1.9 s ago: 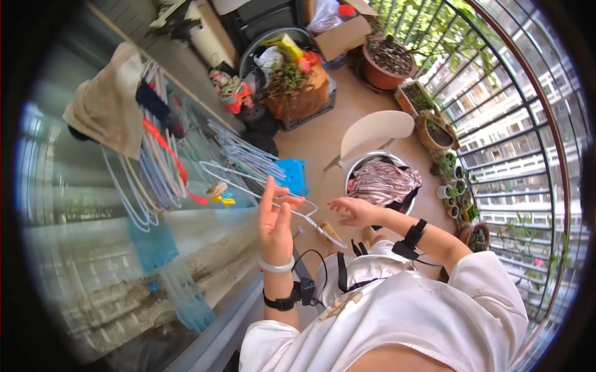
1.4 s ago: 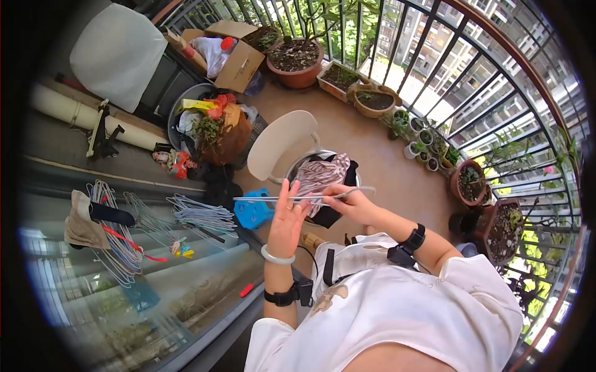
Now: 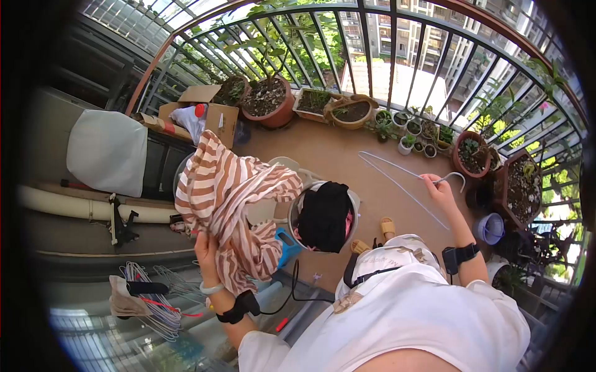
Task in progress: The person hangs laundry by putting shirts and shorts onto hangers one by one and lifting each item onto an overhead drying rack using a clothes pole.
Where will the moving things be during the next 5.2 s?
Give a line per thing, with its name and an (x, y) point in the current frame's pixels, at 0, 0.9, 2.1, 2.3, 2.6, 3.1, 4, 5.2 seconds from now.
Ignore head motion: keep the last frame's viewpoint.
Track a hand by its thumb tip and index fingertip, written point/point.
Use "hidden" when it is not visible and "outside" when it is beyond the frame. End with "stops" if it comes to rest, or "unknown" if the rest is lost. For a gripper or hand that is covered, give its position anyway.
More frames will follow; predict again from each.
grey-blue wire hanger: (412, 186) (325, 174) (239, 166) (269, 164) (304, 134) (349, 164) (339, 178) (379, 203)
brown and white striped shirt: (233, 205) (202, 233) (315, 213) (323, 204) (325, 198) (290, 236) (315, 238) (322, 221)
left hand: (212, 229)/(215, 232) (50, 226)/(68, 197) (285, 211)/(254, 208) (290, 214)/(278, 207) (254, 219)/(253, 217) (188, 234)/(191, 235) (264, 282)/(255, 274) (275, 238)/(276, 238)
right hand: (424, 180)/(419, 181) (337, 234)/(332, 212) (250, 201)/(235, 198) (274, 189)/(265, 186) (317, 165)/(311, 151) (334, 194)/(331, 194) (333, 184)/(326, 183) (400, 214)/(386, 205)

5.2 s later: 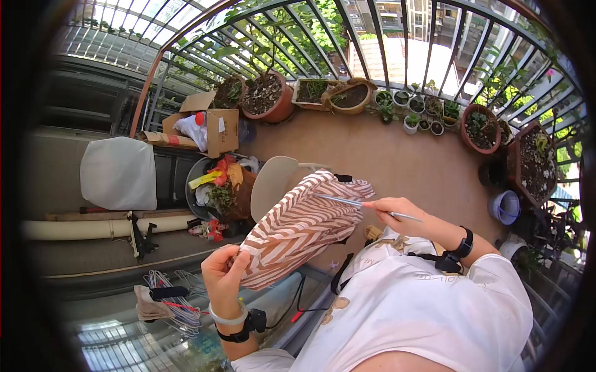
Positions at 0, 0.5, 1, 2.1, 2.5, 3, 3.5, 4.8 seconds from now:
grey-blue wire hanger: (359, 204) (358, 175) (326, 168) (227, 184) (254, 147) (275, 146) (225, 231) (173, 245)
brown and white striped shirt: (298, 228) (294, 211) (303, 209) (239, 225) (259, 233) (276, 236) (282, 218) (219, 275)
left hand: (244, 251)/(246, 250) (258, 277)/(252, 276) (278, 260)/(272, 256) (241, 230)/(228, 228) (254, 267)/(230, 260) (251, 266)/(250, 259) (251, 254)/(242, 245) (151, 264)/(139, 257)
right hand: (381, 214)/(366, 205) (353, 169)/(338, 152) (313, 163)/(309, 164) (231, 168)/(229, 149) (258, 135)/(262, 122) (265, 132)/(270, 120) (228, 226)/(210, 199) (161, 235)/(148, 210)

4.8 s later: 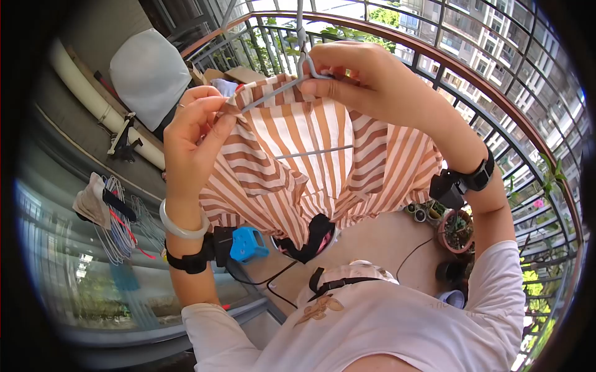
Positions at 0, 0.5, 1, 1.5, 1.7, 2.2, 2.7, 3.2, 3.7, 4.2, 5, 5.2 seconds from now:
grey-blue wire hanger: (303, 112) (290, 45) (298, 7) (292, 10) (298, 16) (308, 10) (253, 26) (248, 29) (257, 26) (315, 21) (227, 40) (256, 31)
brown and white striped shirt: (312, 163) (321, 114) (316, 76) (314, 88) (321, 96) (320, 93) (281, 114) (271, 120) (290, 116) (316, 117) (290, 126) (298, 125)
left hand: (231, 118)/(227, 101) (294, 157)/(273, 149) (304, 120)/(288, 114) (333, 114)/(328, 106) (320, 121)/(312, 113) (339, 150)/(332, 143) (281, 139)/(274, 134) (268, 143)/(259, 139) (278, 141)/(272, 134) (282, 143)/(275, 140) (312, 128)/(299, 123) (316, 128)/(300, 123)
right hand: (314, 95)/(315, 75) (288, 1)/outside outside outside outside unknown

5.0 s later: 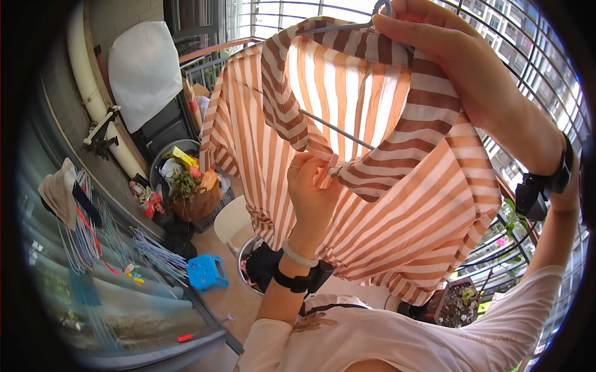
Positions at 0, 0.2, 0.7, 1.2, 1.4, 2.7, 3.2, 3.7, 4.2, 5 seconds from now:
grey-blue wire hanger: (354, 79) (364, 80) (391, 96) (405, 107) (408, 112) (413, 173) (368, 197) (319, 191) (331, 209) (369, 196)
brown and white striped shirt: (349, 167) (353, 168) (373, 165) (384, 173) (384, 173) (381, 198) (376, 217) (351, 213) (318, 234) (306, 240)
left hand: (337, 169)/(328, 163) (342, 170)/(330, 163) (326, 177)/(320, 167) (330, 191)/(328, 189) (324, 185)/(322, 184) (306, 170)/(307, 159) (342, 190)/(346, 182) (292, 176)/(293, 168) (329, 219)/(339, 203) (177, 286)/(164, 280)
right hand: (387, 24)/(379, 32) (402, 27)/(399, 31) (429, 58)/(429, 59) (428, 82)/(428, 82) (433, 90)/(434, 90) (430, 155)/(431, 153) (371, 195)/(370, 175) (399, 208)/(403, 199) (388, 214)/(388, 193) (392, 177)/(391, 174)

